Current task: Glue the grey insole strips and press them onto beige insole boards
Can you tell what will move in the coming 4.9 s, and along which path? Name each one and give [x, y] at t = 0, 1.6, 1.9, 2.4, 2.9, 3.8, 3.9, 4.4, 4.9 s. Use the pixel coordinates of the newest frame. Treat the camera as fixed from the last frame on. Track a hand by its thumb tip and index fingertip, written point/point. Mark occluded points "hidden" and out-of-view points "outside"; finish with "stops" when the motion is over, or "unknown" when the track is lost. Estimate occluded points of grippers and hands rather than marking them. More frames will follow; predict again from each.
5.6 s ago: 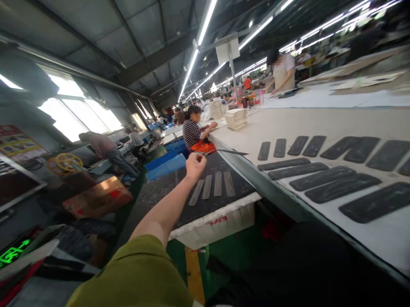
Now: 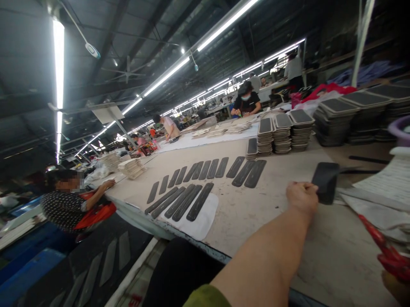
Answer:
glue squeeze bottle with red nozzle: hidden hidden [269, 250] [248, 244] [259, 245] [321, 250] [313, 253] [248, 248] [270, 261]
grey insole strip: [325, 176] [254, 226] stops
left hand: [317, 188]/[314, 187] [227, 239]/[231, 238] [227, 239]/[231, 241] stops

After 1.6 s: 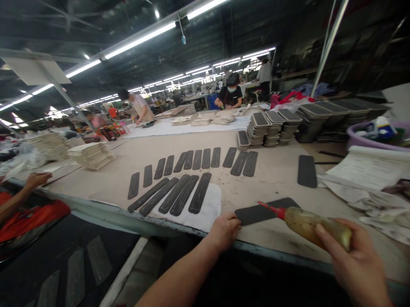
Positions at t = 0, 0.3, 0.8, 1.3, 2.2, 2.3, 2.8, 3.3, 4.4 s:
glue squeeze bottle with red nozzle: hidden [295, 230] [274, 228] [282, 227] [334, 224] [331, 227] [274, 232] [298, 239] [315, 231]

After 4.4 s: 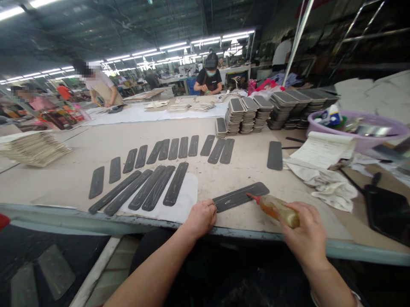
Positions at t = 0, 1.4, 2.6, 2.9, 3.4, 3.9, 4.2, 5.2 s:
glue squeeze bottle with red nozzle: [277, 210] [300, 207] [329, 211] [323, 211] [331, 212] [333, 212] [339, 212] [341, 211]
grey insole strip: [240, 197] [238, 197] [249, 117] [239, 147] [241, 151] stops
left hand: [214, 211]/[214, 215] [214, 210]/[213, 215] [245, 104]/[240, 103] [241, 156]/[238, 155] [238, 163]/[238, 163] [242, 162]/[239, 161] [262, 158]/[259, 155] [273, 156]/[270, 157]
right hand: [279, 212]/[284, 205] [299, 204]/[311, 203] [341, 209]/[340, 209] [341, 210]/[334, 206] [351, 211]/[340, 207] [356, 211]/[343, 208] [359, 211]/[347, 210] [363, 212]/[352, 212]

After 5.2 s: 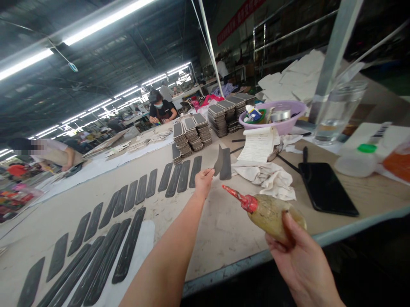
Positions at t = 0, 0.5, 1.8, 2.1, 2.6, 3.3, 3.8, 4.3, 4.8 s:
glue squeeze bottle with red nozzle: [270, 216] [243, 234] [195, 257] [197, 257] [225, 240] [237, 235] [192, 262] [199, 272] [247, 239]
grey insole strip: [218, 161] [206, 221] [212, 227] stops
left hand: [216, 170]/[216, 171] [176, 254]/[185, 251] [181, 260]/[185, 264] [182, 260]/[185, 265] [181, 259]/[185, 260] [181, 258]/[184, 262] [182, 260]/[184, 265] [183, 259]/[185, 263] [181, 258]/[185, 260]
right hand: [282, 213]/[281, 211] [252, 233]/[261, 220] [200, 259]/[199, 250] [205, 259]/[202, 253] [233, 242]/[230, 236] [241, 237]/[244, 229] [197, 261]/[200, 254] [203, 271]/[205, 264] [252, 239]/[256, 230]

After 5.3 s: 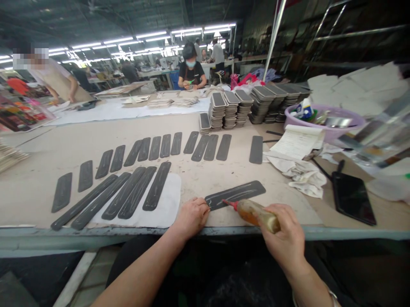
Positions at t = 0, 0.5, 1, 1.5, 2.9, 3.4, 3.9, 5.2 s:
glue squeeze bottle with red nozzle: [255, 214] [288, 199] [298, 210] [270, 214] hidden hidden hidden [293, 207]
grey insole strip: [234, 194] [234, 195] [234, 195] [235, 195] [211, 183] [200, 173] stops
left hand: [209, 209]/[208, 212] [209, 209]/[209, 212] [209, 209]/[208, 213] [209, 209]/[208, 213] [186, 195]/[185, 197] [173, 173]/[175, 174] [184, 161]/[185, 161] [204, 217]/[207, 215]
right hand: [261, 215]/[264, 211] [289, 196]/[300, 196] [301, 209]/[312, 207] [274, 214]/[280, 211] unknown

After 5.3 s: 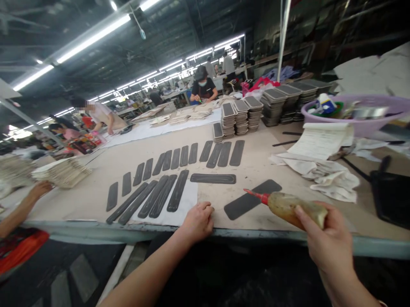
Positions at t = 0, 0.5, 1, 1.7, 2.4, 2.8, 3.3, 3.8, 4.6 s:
glue squeeze bottle with red nozzle: [291, 210] [268, 217] [245, 220] [244, 220] [290, 212] [286, 212] [242, 218] [244, 229] [295, 219]
grey insole strip: [252, 199] [245, 201] [242, 203] [244, 204] [243, 204] [240, 204] [243, 204] stops
left hand: [212, 218]/[216, 214] [222, 220]/[225, 220] [218, 222]/[218, 226] [220, 220]/[219, 223] [217, 217]/[221, 220] stops
right hand: [297, 207]/[309, 204] [268, 218]/[278, 208] [247, 225]/[252, 214] [250, 224]/[248, 218] [291, 216]/[297, 209] [287, 215]/[296, 208] [243, 222]/[247, 212] [246, 232]/[249, 223] [296, 223]/[305, 215]

